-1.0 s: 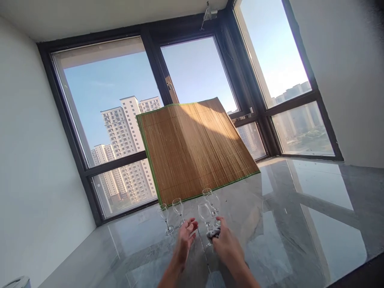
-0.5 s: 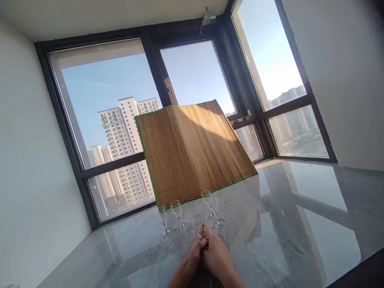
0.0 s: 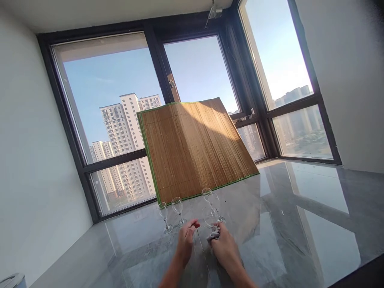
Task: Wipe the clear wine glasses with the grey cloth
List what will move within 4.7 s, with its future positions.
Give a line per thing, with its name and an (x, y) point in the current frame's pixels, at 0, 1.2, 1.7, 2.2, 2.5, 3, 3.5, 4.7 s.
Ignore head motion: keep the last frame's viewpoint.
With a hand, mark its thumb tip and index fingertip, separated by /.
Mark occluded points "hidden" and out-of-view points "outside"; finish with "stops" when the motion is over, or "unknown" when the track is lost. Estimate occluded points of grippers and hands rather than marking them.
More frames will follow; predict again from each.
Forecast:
grey cloth: (214, 235) (206, 233) (199, 234) (194, 235) (204, 230) (204, 226) (207, 224) (209, 232)
clear wine glass: (164, 218) (162, 218) (172, 221) (184, 225) (194, 228) (192, 224) (190, 221) (198, 209)
clear wine glass: (211, 223) (222, 216) stops
left hand: (193, 226)/(197, 223) (168, 219)/(168, 222) unknown
right hand: (218, 240)/(214, 226) (208, 236)/(212, 211) unknown

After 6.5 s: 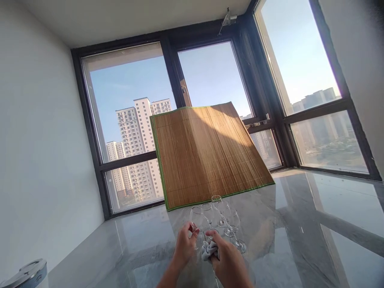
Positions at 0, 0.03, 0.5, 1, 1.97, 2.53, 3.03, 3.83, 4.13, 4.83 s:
grey cloth: (209, 250) (210, 248) (222, 235) (223, 237) (215, 244) (217, 247) (226, 233) (256, 228) (269, 229) (267, 236)
clear wine glass: (196, 220) (197, 221) (213, 237) (213, 236) (210, 246) (206, 236) (206, 234) (213, 238) (215, 234) (217, 231)
left hand: (199, 230)/(197, 232) (200, 230)/(199, 232) (208, 240)/(213, 239) (202, 240)/(211, 230) (211, 256)/(212, 258) (220, 246)/(206, 223) (220, 254)/(214, 234) (215, 254)/(215, 256) (217, 261)/(217, 246) (228, 279)/(227, 248)
right hand: (218, 256)/(205, 236) (218, 255)/(204, 234) (230, 237)/(222, 217) (235, 246)/(225, 222) (225, 250)/(212, 226) (221, 254)/(214, 226) (223, 228)/(230, 214) (249, 220)/(260, 213) (261, 220)/(274, 216) (262, 228)/(272, 226)

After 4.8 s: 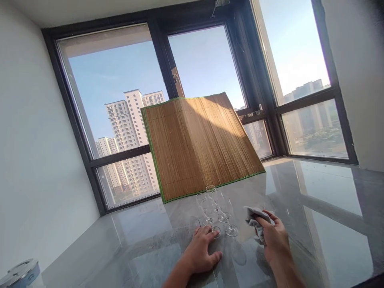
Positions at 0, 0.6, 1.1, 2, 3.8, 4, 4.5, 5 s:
grey cloth: (257, 220) (258, 224) (257, 223) (249, 226) (227, 236) (233, 230) (232, 231) (221, 230)
clear wine glass: (204, 208) (204, 208) (203, 209) (177, 220) (165, 226) stops
clear wine glass: (211, 218) (171, 214) (167, 214) stops
clear wine glass: (228, 217) (228, 217) (228, 217) (228, 217) hidden (208, 234) (159, 250) (152, 251)
left hand: (221, 261)/(220, 233) (181, 232)/(180, 227) (210, 238)/(210, 222) (192, 241)/(190, 238) unknown
right hand: (252, 213)/(261, 210) (252, 215)/(261, 212) (253, 215)/(259, 212) (251, 228)/(251, 217) (234, 238)/(225, 221) (237, 234)/(231, 219) (237, 235)/(231, 221) (227, 233)/(216, 211)

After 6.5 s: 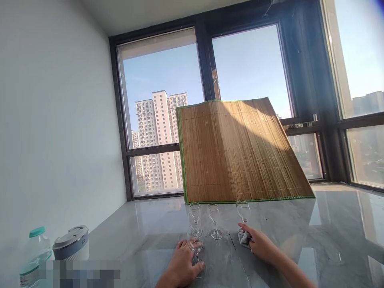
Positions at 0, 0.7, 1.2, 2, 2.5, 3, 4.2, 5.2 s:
grey cloth: (244, 238) (220, 252) (227, 265) (225, 275) (232, 277) (240, 279) (234, 268) (225, 259)
clear wine glass: (243, 214) (211, 216) stops
left hand: (203, 267)/(204, 246) (203, 268)/(203, 246) (202, 266)/(203, 245) (201, 263)/(203, 244) (202, 265)/(203, 245) (197, 257)/(198, 247) (203, 253)/(199, 258) (201, 251)/(198, 259)
right hand: (252, 244)/(237, 225) (227, 257)/(213, 238) outside/(216, 244) (224, 285)/(218, 230) unknown

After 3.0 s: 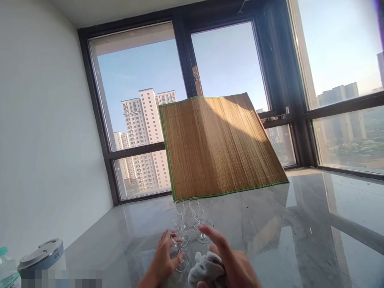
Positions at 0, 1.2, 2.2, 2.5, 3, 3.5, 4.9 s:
grey cloth: (207, 270) (214, 258) (206, 252) (214, 256) (210, 265) (215, 274) (243, 249)
clear wine glass: (179, 248) (179, 247) (178, 246) (179, 245) (178, 245) (179, 246) (222, 237)
left hand: (181, 254)/(182, 243) (185, 249)/(182, 254) (185, 247)/(182, 255) (184, 248)/(181, 256) (184, 247)/(181, 253) (187, 247)/(186, 252) (214, 240)/(218, 240)
right hand: (200, 270)/(199, 224) (222, 265)/(215, 239) (219, 263)/(208, 233) (214, 285)/(199, 242) (216, 280)/(202, 235) (215, 272)/(209, 226) (239, 229)/(232, 222)

